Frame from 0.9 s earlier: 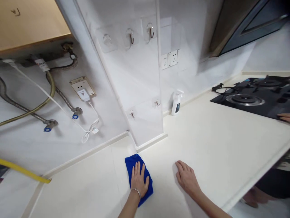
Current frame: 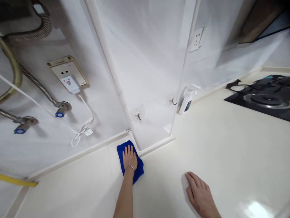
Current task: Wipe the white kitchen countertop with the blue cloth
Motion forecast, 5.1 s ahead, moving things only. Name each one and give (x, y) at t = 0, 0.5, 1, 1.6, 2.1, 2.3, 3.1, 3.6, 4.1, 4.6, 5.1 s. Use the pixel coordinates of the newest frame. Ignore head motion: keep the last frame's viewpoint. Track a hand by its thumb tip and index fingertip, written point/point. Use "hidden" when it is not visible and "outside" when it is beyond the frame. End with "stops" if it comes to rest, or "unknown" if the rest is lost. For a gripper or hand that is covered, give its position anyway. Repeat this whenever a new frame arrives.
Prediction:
blue cloth: (130, 160) (127, 150) (133, 164) outside outside (171, 204) (173, 149) (146, 168) (113, 203) outside outside
left hand: (133, 154)/(132, 146) (131, 143)/(129, 138) (136, 157)/(133, 149) outside/(187, 201) outside/(182, 207) (193, 217)/(188, 192) (188, 154)/(185, 143) (160, 169)/(158, 157) (128, 195)/(123, 180) outside outside
right hand: (190, 187)/(185, 176) (189, 187)/(185, 175) (191, 186)/(185, 174) (195, 187)/(187, 177) (238, 203)/(228, 188) (235, 202)/(227, 187) (236, 201)/(227, 186) (235, 202)/(227, 188) (238, 205)/(229, 190) (241, 206)/(232, 192) (241, 208)/(231, 189)

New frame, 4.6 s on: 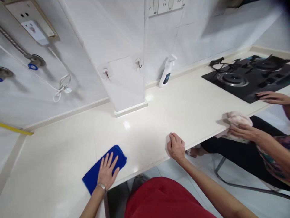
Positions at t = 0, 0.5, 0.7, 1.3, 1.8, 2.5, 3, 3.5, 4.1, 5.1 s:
blue cloth: (104, 169) (142, 159) (153, 155) (116, 168) (138, 159) (171, 143) (132, 164) (84, 217) outside (83, 191)
left hand: (117, 168)/(117, 156) (153, 168)/(159, 158) (164, 163)/(169, 153) (128, 170)/(130, 159) (148, 164)/(153, 154) (185, 151)/(188, 143) (143, 165)/(143, 154) (94, 202)/(88, 193) outside (91, 179)/(88, 170)
right hand: (170, 141)/(169, 135) (170, 142)/(168, 134) (171, 143)/(168, 133) (182, 136)/(178, 129) (184, 135)/(181, 127) (188, 136)/(182, 128) (187, 136)/(182, 129) (187, 137)/(182, 129) (187, 136)/(183, 130) (184, 136)/(181, 129)

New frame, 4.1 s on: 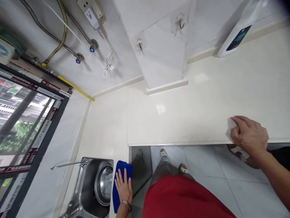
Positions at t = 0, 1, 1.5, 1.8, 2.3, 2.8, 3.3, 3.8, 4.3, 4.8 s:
blue cloth: (122, 185) (117, 138) (136, 130) (149, 124) (172, 113) (174, 115) (177, 111) (190, 108) (191, 113) (252, 119)
left hand: (128, 178)/(124, 169) (123, 133)/(122, 128) unknown
right hand: (235, 126)/(233, 117) (231, 125)/(229, 117) (211, 126)/(218, 116) (211, 126)/(217, 115) (211, 126)/(217, 115) (211, 117)/(212, 110) (200, 107)/(198, 102) (200, 99)/(199, 97) (177, 115)/(179, 104) (235, 119)/(243, 106)

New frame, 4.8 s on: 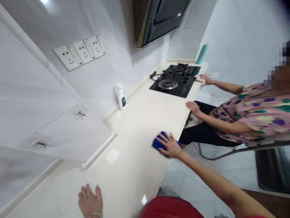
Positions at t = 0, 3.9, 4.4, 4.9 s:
blue cloth: (165, 144) (113, 125) (116, 126) (114, 123)
right hand: (160, 149)/(156, 139) (110, 126)/(108, 123) (112, 129)/(107, 128) (110, 126)/(106, 125)

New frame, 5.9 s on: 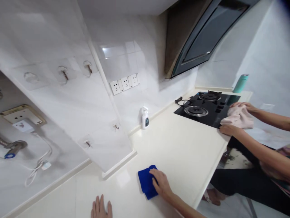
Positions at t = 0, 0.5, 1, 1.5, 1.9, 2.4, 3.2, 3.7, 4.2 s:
blue cloth: (149, 181) (152, 184) (153, 187) (153, 186) (145, 168) (131, 179) (115, 190) (103, 210) (91, 193)
right hand: (154, 180)/(148, 173) (153, 173)/(153, 173) (148, 185)/(145, 181) (151, 197)/(144, 182) (140, 173)/(138, 162) (123, 182)/(124, 169) (166, 193)/(158, 184) (168, 195)/(160, 184) (168, 197)/(160, 186)

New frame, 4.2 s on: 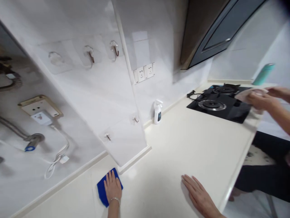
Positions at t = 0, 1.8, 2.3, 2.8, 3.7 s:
blue cloth: (109, 187) (108, 189) (108, 170) (106, 167) (175, 202)
left hand: (116, 180)/(113, 172) (115, 182)/(113, 173) (113, 163)/(111, 158) (111, 159)/(110, 155) (163, 199)/(158, 184)

